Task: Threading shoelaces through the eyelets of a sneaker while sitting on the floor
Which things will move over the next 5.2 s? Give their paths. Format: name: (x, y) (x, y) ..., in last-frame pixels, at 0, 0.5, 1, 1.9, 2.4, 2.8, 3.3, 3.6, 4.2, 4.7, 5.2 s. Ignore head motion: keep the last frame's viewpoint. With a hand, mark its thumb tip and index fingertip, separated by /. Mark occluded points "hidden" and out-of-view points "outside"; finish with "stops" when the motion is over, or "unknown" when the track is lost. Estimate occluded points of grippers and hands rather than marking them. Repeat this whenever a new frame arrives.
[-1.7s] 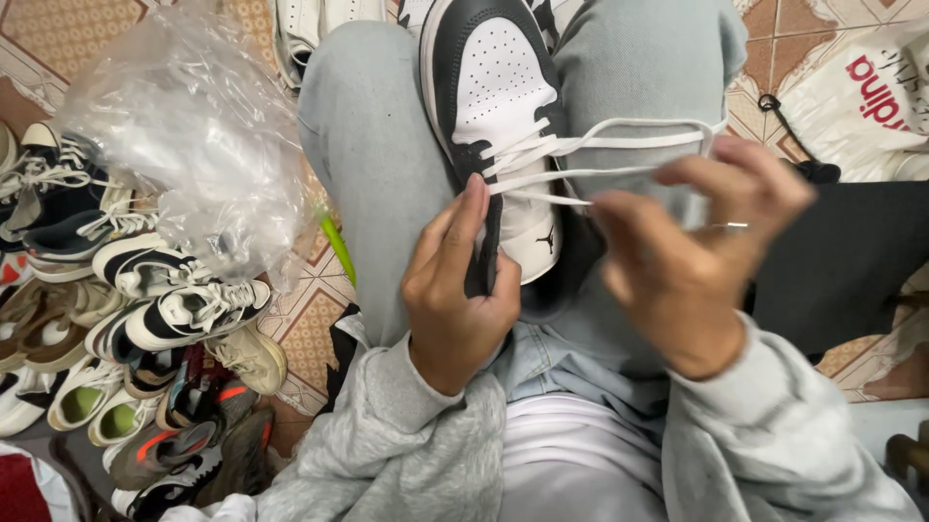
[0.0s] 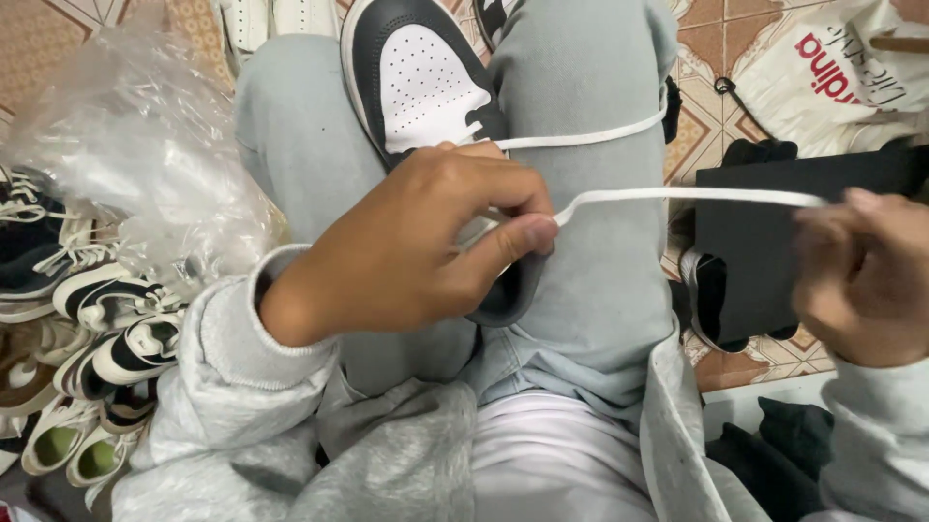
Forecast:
black and white sneaker: (440, 128) (440, 128) (440, 128) (434, 137) (427, 131) (427, 129) (436, 113) (426, 104) (441, 126) (434, 115) (428, 134)
white shoelace: (595, 194) (612, 170) (557, 208) (476, 177) (471, 168) (472, 164) (486, 158) (486, 162) (446, 170) (477, 170) (472, 182)
left hand: (549, 234)/(524, 255) (574, 227)/(555, 257) (503, 268)/(496, 279) (389, 378)/(382, 335) (433, 393)/(424, 360) (443, 358)/(436, 344) (453, 292)/(457, 256) (508, 251)/(485, 220) (349, 163)/(298, 141) (512, 205)/(494, 183) (489, 229)/(480, 225)
right hand: (860, 232)/(858, 208) (647, 162)/(621, 128) (593, 165)/(581, 153) (532, 173)/(539, 160) (541, 179)/(557, 169) (538, 181)/(554, 174) (540, 192)/(547, 179) (536, 194)/(543, 175) (541, 194)/(536, 170) (532, 193)/(527, 172) (519, 213)/(515, 180)

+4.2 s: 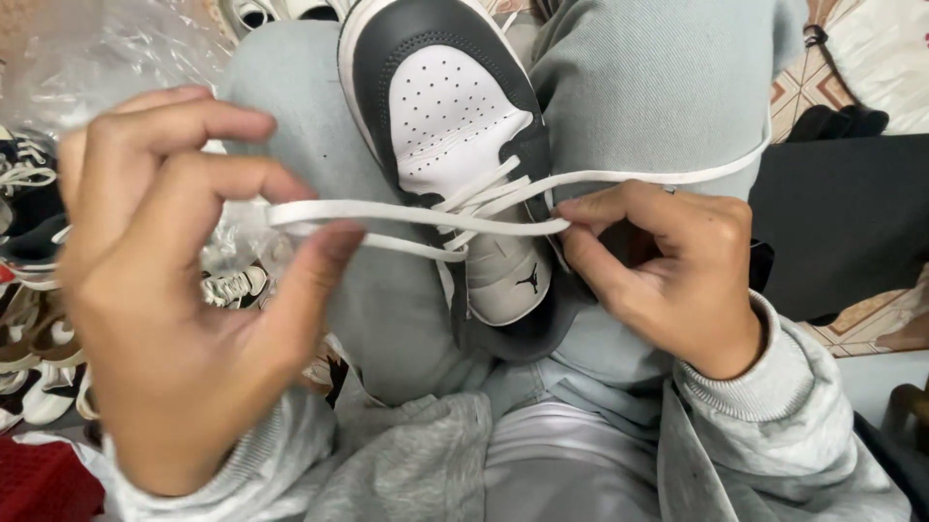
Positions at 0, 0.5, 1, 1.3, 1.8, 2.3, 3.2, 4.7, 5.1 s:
black and white sneaker: (467, 171) (459, 165) (449, 183) (455, 193) (457, 211) (454, 202) (440, 199) (456, 178) (451, 168)
white shoelace: (472, 218) (506, 205) (499, 219) (494, 217) (494, 254) (450, 375) (440, 243) (519, 196) (508, 178)
left hand: (360, 221)/(298, 207) (545, 247)/(525, 223) (517, 273)/(508, 272) (422, 442)/(430, 438) outside outside (447, 289)/(425, 283) (461, 265)/(446, 265) (472, 294)/(449, 257)
right hand: (578, 232)/(574, 205) (569, 234)/(564, 211) (552, 255)/(551, 219) (554, 241)/(551, 208) (544, 243)/(540, 214) (473, 328)/(492, 312) (459, 350)/(486, 357) (565, 261)/(588, 266) (476, 264)/(471, 249)

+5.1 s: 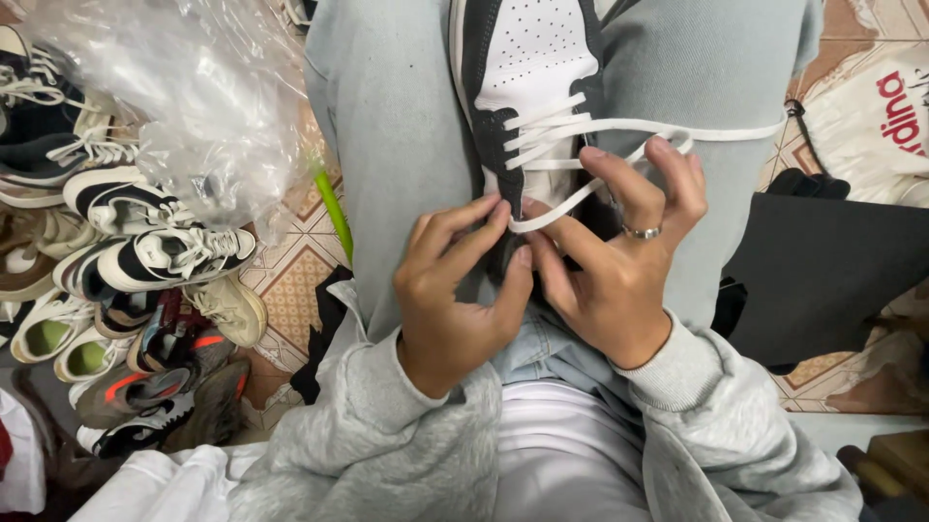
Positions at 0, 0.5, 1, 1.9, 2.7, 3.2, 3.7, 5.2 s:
black and white sneaker: (531, 123) (530, 131) (544, 138) (560, 139) (587, 144) (561, 134) (558, 134) (561, 124)
white shoelace: (581, 145) (592, 183) (604, 218) (624, 183) (670, 209) (662, 216) (676, 198) (620, 162)
left hand: (520, 253)/(511, 208) (511, 254)/(507, 212) (527, 251)/(524, 203) (538, 232)/(589, 185) (555, 236)/(663, 190) (604, 254)/(622, 192) (625, 212)/(622, 205) (588, 317)/(567, 292)
right hand: (524, 228)/(525, 211) (648, 282)/(684, 245) (845, 273)/(839, 263) (660, 224)/(685, 196) (779, 161)/(779, 180) (790, 170)/(775, 190) (782, 140)/(777, 154) (672, 224)/(675, 201)

